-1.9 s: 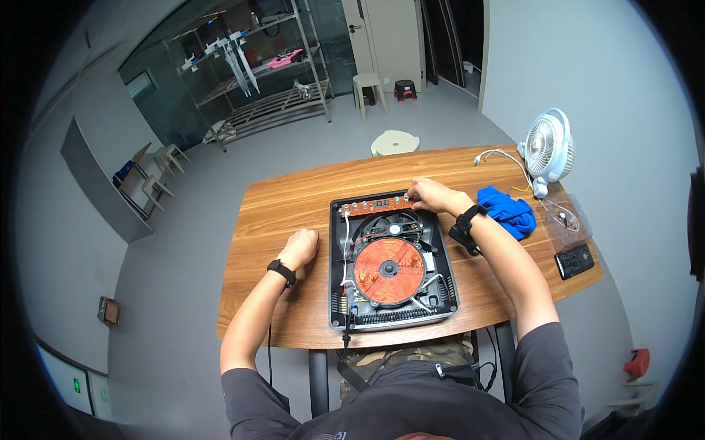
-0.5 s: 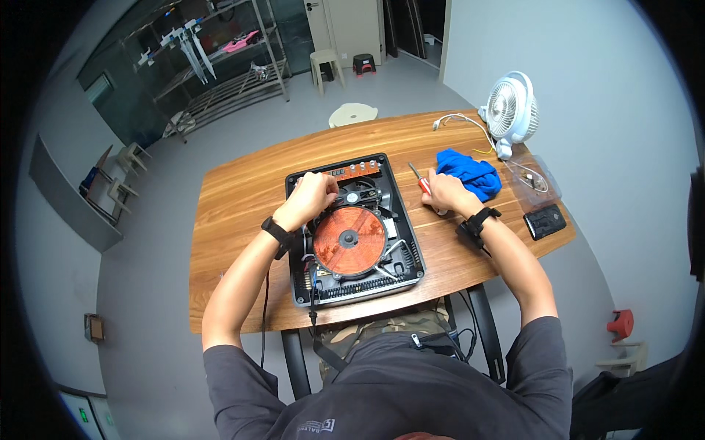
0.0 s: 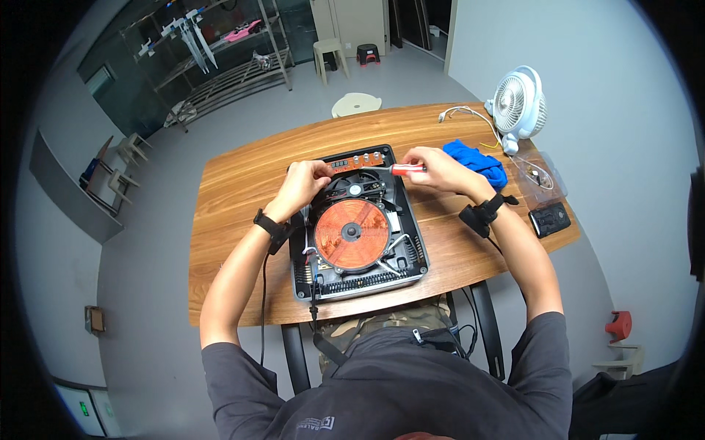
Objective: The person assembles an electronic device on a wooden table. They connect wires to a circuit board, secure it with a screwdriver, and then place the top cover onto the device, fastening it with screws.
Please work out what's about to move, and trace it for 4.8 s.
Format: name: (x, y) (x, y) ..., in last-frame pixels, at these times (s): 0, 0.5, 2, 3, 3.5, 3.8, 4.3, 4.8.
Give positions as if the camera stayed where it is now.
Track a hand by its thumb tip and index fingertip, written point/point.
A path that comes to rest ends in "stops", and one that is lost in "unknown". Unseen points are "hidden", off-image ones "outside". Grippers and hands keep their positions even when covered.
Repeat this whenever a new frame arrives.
red and white screwdriver: (401, 169) (379, 181) (395, 152) (387, 116) (382, 119) stops
small metal screw: hidden (333, 186) (356, 161) (382, 148) hidden hidden hidden hidden
left hand: (327, 180)/(329, 175) (327, 190)/(329, 185) (350, 167)/(356, 157) (364, 159)/(367, 150) (361, 171)/(365, 158) stops
right hand: (410, 177)/(408, 165) (388, 190)/(388, 174) (409, 149)/(406, 140) (374, 103)/(384, 93) (366, 109)/(375, 99) (364, 109)/(373, 98) (357, 114)/(365, 106) (357, 101)/(371, 102)

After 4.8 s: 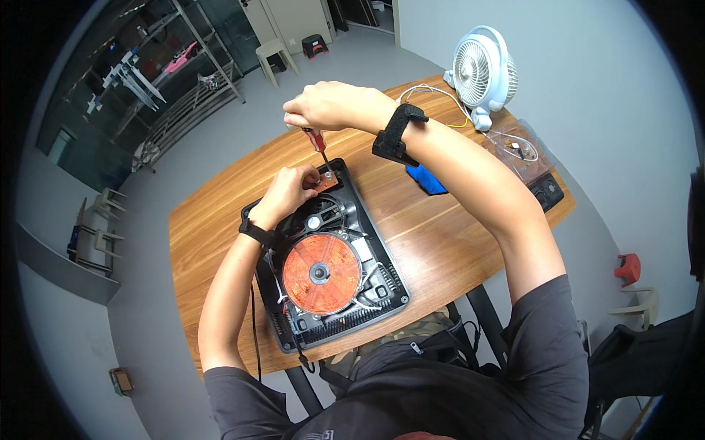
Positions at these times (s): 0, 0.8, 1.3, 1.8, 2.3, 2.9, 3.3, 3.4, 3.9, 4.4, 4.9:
right hand: (286, 125)/(304, 118) (301, 126)/(320, 122) (305, 128)/(297, 116) (310, 137)/(301, 122) (311, 132)/(301, 118) (306, 136)/(292, 120) (303, 135)/(304, 125) (303, 138)/(297, 123) (307, 131)/(307, 122) (309, 136)/(315, 125) (313, 134)/(317, 129)

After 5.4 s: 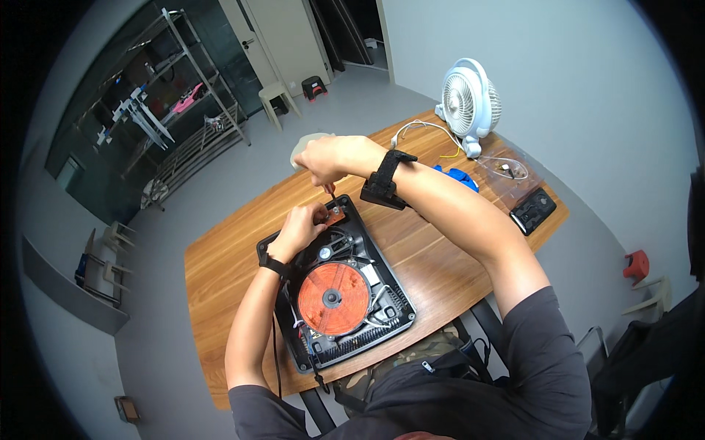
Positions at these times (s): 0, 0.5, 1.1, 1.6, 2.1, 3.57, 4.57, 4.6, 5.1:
red and white screwdriver: (328, 187) (329, 190) (331, 184) (329, 185) (331, 183) (328, 186) (298, 203) (296, 206) (301, 222)
left hand: (323, 227)/(323, 214) (325, 227)/(325, 214) (324, 225)/(325, 212) (325, 226)/(325, 213) (323, 226)/(328, 213) (263, 316)/(264, 311) (267, 254)/(266, 255) (267, 251)/(266, 253) (283, 256)/(281, 252)
right hand: (320, 178)/(313, 167) (320, 183)/(323, 175) (320, 173)/(320, 169) (320, 174)/(324, 171) (324, 173)/(326, 167) (319, 172)/(328, 171) (298, 195)/(300, 179) (298, 199)/(300, 184) (307, 216)/(305, 200)

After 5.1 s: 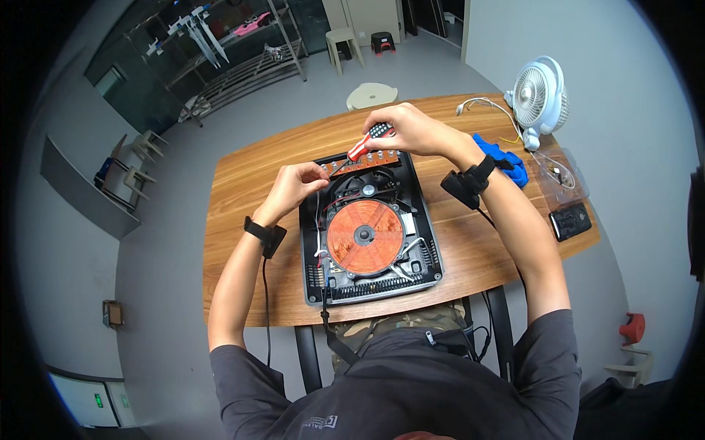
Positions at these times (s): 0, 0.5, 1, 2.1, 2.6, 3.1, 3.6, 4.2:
red and white screwdriver: (358, 150) (356, 152) (359, 154) (386, 135) (411, 124) (407, 125) stops
small metal screw: (328, 178) (327, 180) (330, 182) (359, 165) (396, 151) stops
left hand: (325, 182)/(324, 178) (326, 184)/(323, 176) (328, 186)/(328, 172) (336, 178)/(340, 159) (364, 169)/(369, 154) stops
right hand: (367, 145)/(368, 131) (366, 147)/(367, 133) (368, 146)/(371, 133) (393, 125)/(401, 115) (410, 115)/(418, 104) (405, 115)/(410, 102) (403, 116)/(408, 102) (399, 116)/(404, 101)

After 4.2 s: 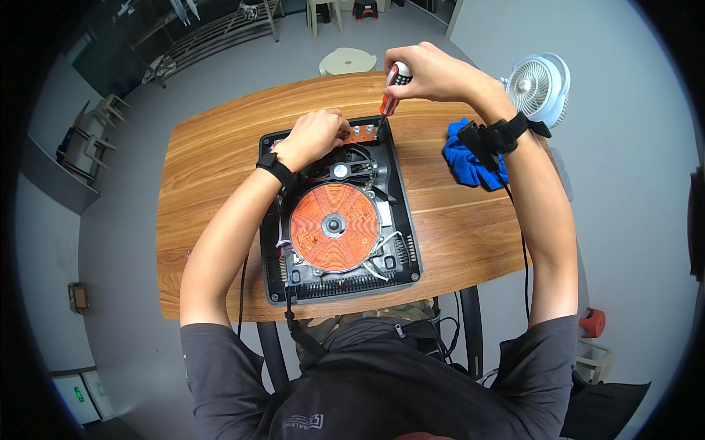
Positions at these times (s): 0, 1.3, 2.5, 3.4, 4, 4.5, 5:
right hand: (388, 89)/(395, 73) (379, 86)/(387, 68) (369, 88)/(378, 75) (383, 92)/(387, 75) (379, 98)/(382, 76) (374, 94)/(388, 80) (369, 84)/(379, 81)

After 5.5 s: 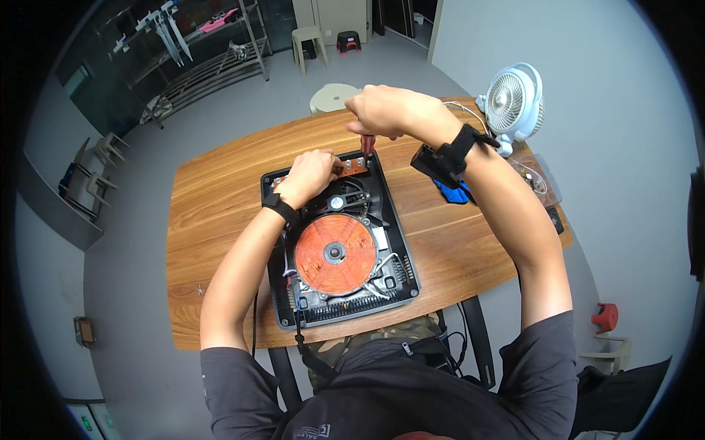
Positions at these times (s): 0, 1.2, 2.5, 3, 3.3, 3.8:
right hand: (351, 125)/(367, 120) (372, 142)/(365, 117) (360, 125)/(365, 113) (362, 126)/(362, 114) stops

